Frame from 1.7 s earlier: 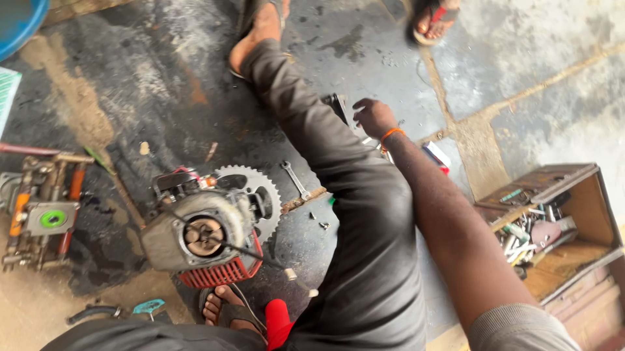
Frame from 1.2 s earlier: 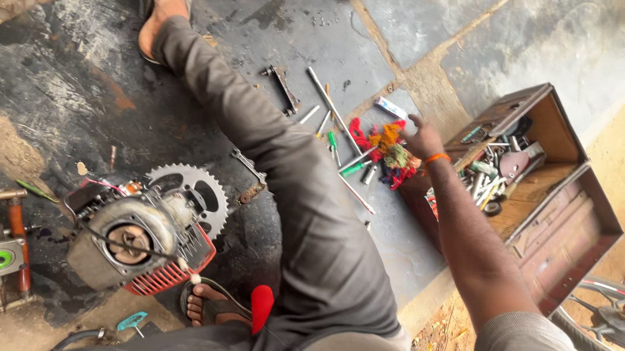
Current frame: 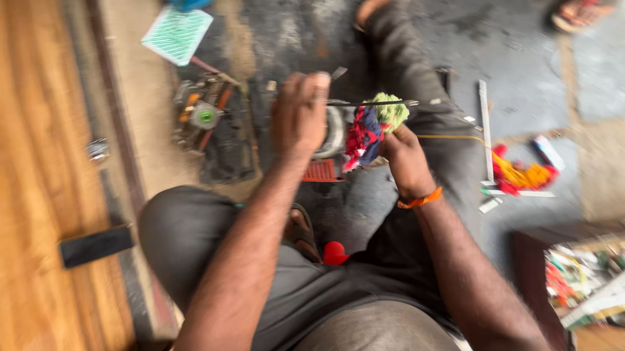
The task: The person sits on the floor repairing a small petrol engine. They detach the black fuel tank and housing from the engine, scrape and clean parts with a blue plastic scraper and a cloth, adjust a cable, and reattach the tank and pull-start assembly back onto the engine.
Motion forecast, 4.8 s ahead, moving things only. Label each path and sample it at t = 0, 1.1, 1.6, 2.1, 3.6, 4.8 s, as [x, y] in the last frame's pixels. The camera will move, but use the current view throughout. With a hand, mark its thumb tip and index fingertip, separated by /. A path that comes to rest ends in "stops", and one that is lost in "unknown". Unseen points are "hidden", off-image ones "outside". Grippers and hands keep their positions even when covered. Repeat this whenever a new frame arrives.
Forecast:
multicoloured cotton waste rag: [373, 129] [495, 132] [423, 175] [380, 117] [375, 137] [389, 156]
dark navy yarn clump: hidden [456, 92] [557, 153] [518, 144] stops
left hand: [321, 82]/[313, 75] [495, 116]/[515, 107] [419, 171]/[435, 161] [345, 128]/[293, 66] [322, 82]/[307, 80] [349, 132]/[274, 93]
right hand: [381, 131]/[372, 122] [469, 171]/[479, 151] [530, 181]/[579, 150] [370, 116]/[377, 99] [370, 163]/[362, 146] [387, 157]/[392, 143]

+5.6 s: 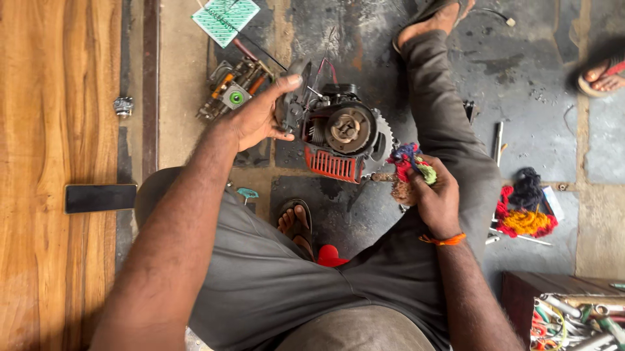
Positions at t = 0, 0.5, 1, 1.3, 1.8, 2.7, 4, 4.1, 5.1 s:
multicoloured cotton waste rag: [410, 172] [424, 181] [392, 143] stops
grey metal engine housing with cable: [293, 99] [281, 96] [282, 97] [282, 93] [314, 111] [349, 119] [321, 121] stops
left hand: [294, 80]/[297, 85] [280, 84]/[290, 83] [278, 83]/[295, 86] [281, 85]/[295, 87] [326, 138]/[300, 91] [380, 111]/[367, 99] stops
right hand: [411, 171]/[410, 160] [440, 159]/[428, 156] [385, 118]/[375, 111] [386, 115]/[379, 113] [387, 114]/[381, 111] [381, 118]/[376, 115] [388, 111]/[379, 115] stops

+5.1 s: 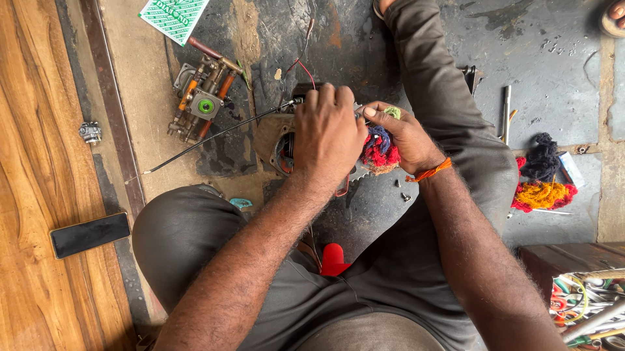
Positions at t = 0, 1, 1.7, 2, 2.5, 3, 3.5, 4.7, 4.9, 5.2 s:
multicoloured cotton waste rag: [380, 146] [378, 146] [386, 146] [389, 143] [391, 142] [393, 142] [396, 136] [383, 150] stops
right hand: [371, 109]/[360, 114] [369, 111]/[359, 116] [372, 114]/[362, 115] [375, 109]/[366, 113] [378, 108]/[367, 111] [381, 110]/[368, 108] [389, 101]/[378, 103] [363, 126]/[358, 116] [369, 125]/[359, 117] [361, 125]/[357, 116]

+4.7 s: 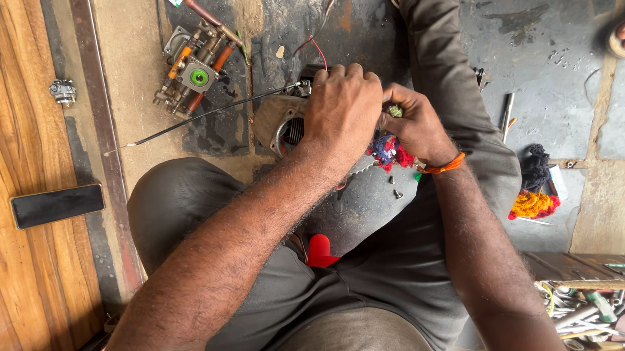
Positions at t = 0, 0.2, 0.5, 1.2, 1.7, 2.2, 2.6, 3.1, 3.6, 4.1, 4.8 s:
grey metal engine housing with cable: [291, 128] [292, 127] [290, 125] [309, 136] stops
left hand: [368, 106]/[361, 88] [371, 103]/[363, 88] [367, 100]/[358, 86] [355, 45]/[326, 31] [354, 50]/[326, 35] [367, 62]/[339, 48] [374, 70]/[346, 55] stops
right hand: [371, 119]/[368, 107] [377, 118]/[367, 108] [369, 117]/[366, 107] [374, 118]/[361, 111] [374, 114]/[364, 111] [372, 117]/[371, 106] [378, 102]/[369, 111] [380, 105]/[369, 101] [381, 99]/[372, 106] [381, 101]/[371, 109] [378, 106]/[366, 107]

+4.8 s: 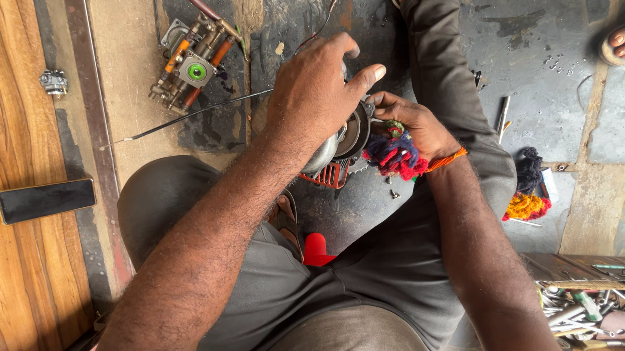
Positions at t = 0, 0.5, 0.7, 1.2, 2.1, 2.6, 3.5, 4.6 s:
multicoloured cotton waste rag: [394, 152] [393, 150] [392, 151] [393, 149] [382, 153] [378, 155] [393, 149] [391, 149]
grey metal engine housing with cable: [311, 138] [312, 138] [311, 138] [310, 143] [283, 144] [282, 131] [292, 125] [291, 123]
left hand: [380, 70]/[350, 55] [380, 72]/[350, 56] [379, 72]/[349, 54] [374, 75]/[348, 56] [362, 110]/[354, 101] [366, 105]/[358, 98] [369, 97]/[362, 99] [369, 96]/[360, 92]
right hand: [379, 105]/[367, 106] [381, 106]/[370, 109] [377, 102]/[367, 102] [381, 101]/[368, 104] [370, 107]/[356, 106] [371, 153]/[359, 110] [377, 106]/[361, 103] [382, 103]/[364, 103]

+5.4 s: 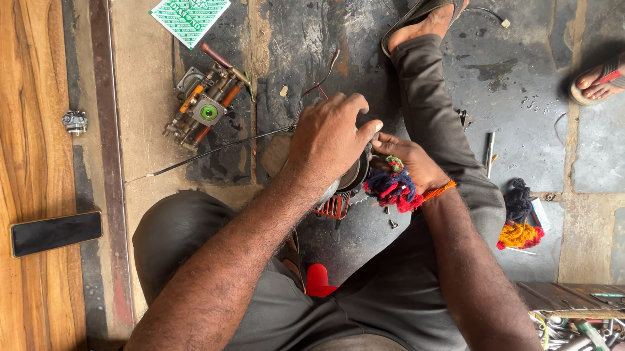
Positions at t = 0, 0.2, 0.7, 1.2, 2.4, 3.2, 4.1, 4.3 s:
grey metal engine housing with cable: [303, 166] [302, 168] [311, 174] [320, 175] [303, 169] stops
left hand: [378, 124]/[360, 110] [377, 124]/[358, 109] [372, 118]/[353, 104] [372, 126]/[358, 110] outside [242, 55]/[278, 80] [222, 20]/[301, 52] [227, 27]/[300, 56]
right hand: [377, 145]/[366, 140] [378, 142]/[369, 146] [378, 140]/[365, 141] [376, 151]/[366, 142] [375, 146]/[369, 141] [371, 145]/[363, 145] [371, 137]/[366, 147] [371, 141]/[363, 153]

